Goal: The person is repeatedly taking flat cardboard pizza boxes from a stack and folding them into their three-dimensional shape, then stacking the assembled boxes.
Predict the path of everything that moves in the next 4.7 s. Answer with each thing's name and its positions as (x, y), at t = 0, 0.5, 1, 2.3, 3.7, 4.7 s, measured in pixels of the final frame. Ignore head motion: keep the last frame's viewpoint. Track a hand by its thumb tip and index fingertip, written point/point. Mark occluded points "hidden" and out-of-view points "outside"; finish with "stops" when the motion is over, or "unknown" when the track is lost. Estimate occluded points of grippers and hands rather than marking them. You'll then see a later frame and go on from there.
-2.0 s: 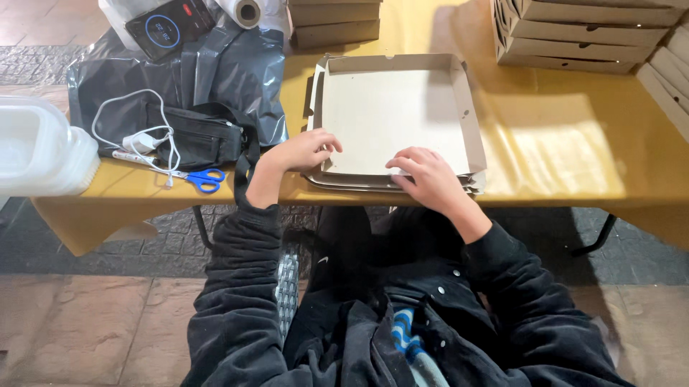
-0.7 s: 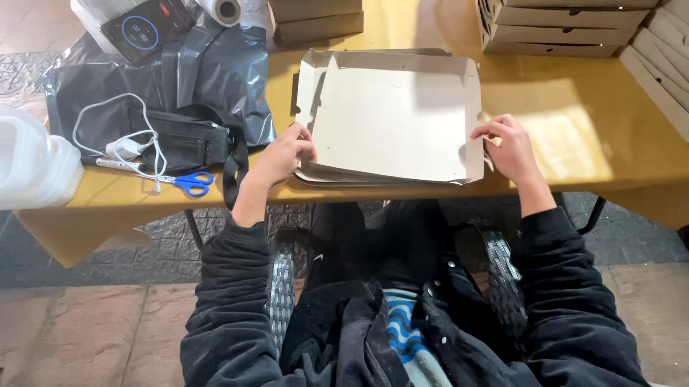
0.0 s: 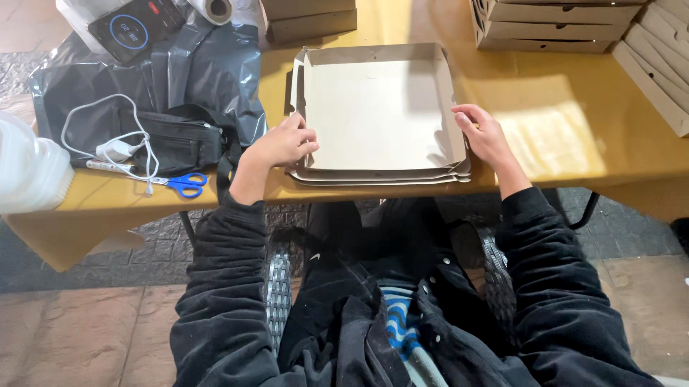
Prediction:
left hand: (317, 147)/(314, 149) (309, 157)/(303, 134) (317, 171)/(299, 143) (495, 159)/(499, 142) (511, 173)/(518, 156) (442, 172)/(454, 161)
right hand: (459, 113)/(454, 106) (456, 137)/(459, 123) (442, 165)/(457, 138) (682, 85)/outside outside (446, 148)/(450, 145)

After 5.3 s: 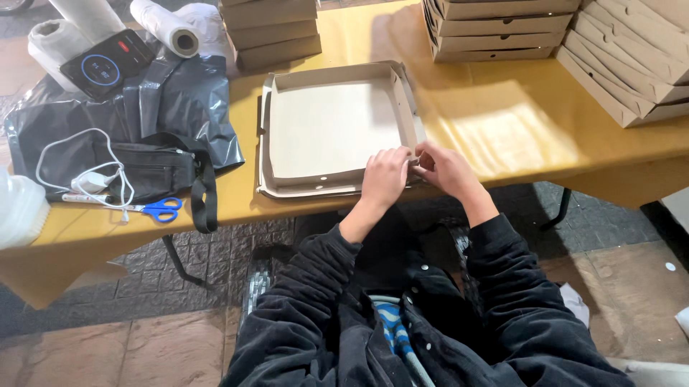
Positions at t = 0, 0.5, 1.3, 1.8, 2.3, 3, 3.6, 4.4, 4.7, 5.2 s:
cardboard pizza box tray: (339, 127) (340, 128) (339, 134) (341, 132) (342, 131) (351, 148) (352, 127) (347, 119) (346, 118) (352, 117)
left hand: (408, 163)/(412, 153) (393, 163)/(390, 156) (268, 165)/(273, 177) (276, 164)/(280, 173) (282, 163)/(282, 169) (252, 155)/(264, 160) (297, 177)/(300, 190) (390, 184)/(396, 183) (406, 173)/(414, 171) (409, 167)/(410, 161)
right hand: (412, 173)/(414, 157) (423, 170)/(427, 163) (290, 193)/(288, 179) (284, 188)/(289, 182) (281, 189)/(286, 184) (372, 224)/(369, 221) (448, 154)/(442, 147) (428, 103)/(433, 80) (416, 122)/(419, 104) (433, 158)/(432, 130)

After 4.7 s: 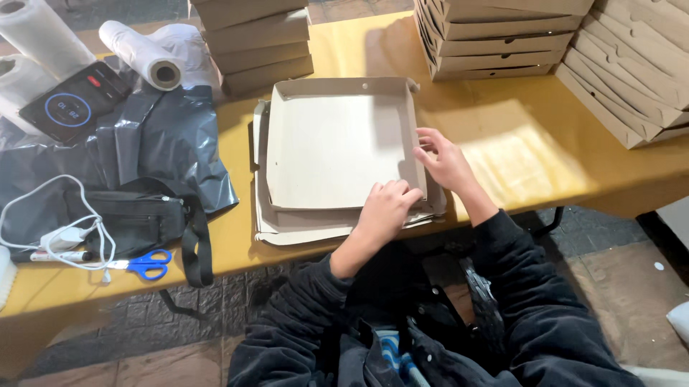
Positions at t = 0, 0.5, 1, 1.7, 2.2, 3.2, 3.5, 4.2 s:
cardboard pizza box tray: (342, 146) (349, 146) (349, 146) (352, 159) (351, 160) (339, 166) stops
left hand: (408, 202)/(417, 200) (411, 197)/(412, 190) (267, 189)/(278, 187) (292, 201)/(288, 198) (291, 207)/(288, 200) (308, 223)/(286, 202) (320, 236)/(293, 209) (311, 231)/(287, 205)
right hand: (417, 149)/(418, 130) (435, 186)/(433, 157) (374, 187)/(366, 175) (306, 226)/(299, 225) (302, 230)/(302, 231) (357, 220)/(349, 201) (394, 212)/(396, 188) (394, 215)/(394, 187)

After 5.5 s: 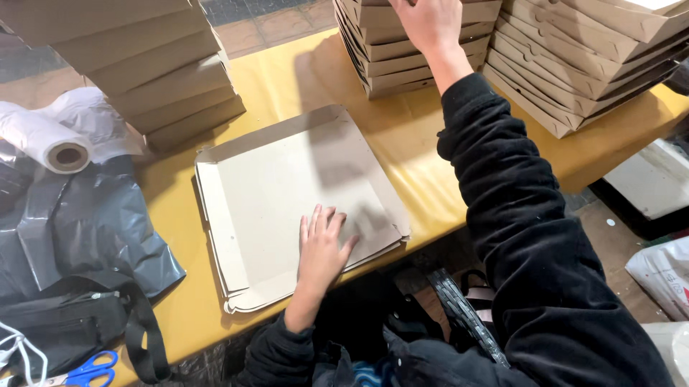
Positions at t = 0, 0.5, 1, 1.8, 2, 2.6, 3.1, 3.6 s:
cardboard pizza box tray: hidden hidden hidden (296, 151) (297, 185) (290, 197) (292, 199) (287, 207)
left hand: (356, 236)/(345, 218) (355, 236)/(343, 217) (350, 234)/(342, 218) (371, 265)/(375, 252) (379, 248)/(381, 235) (380, 225)/(378, 214) (357, 225)/(353, 211) (230, 265)/(244, 261)

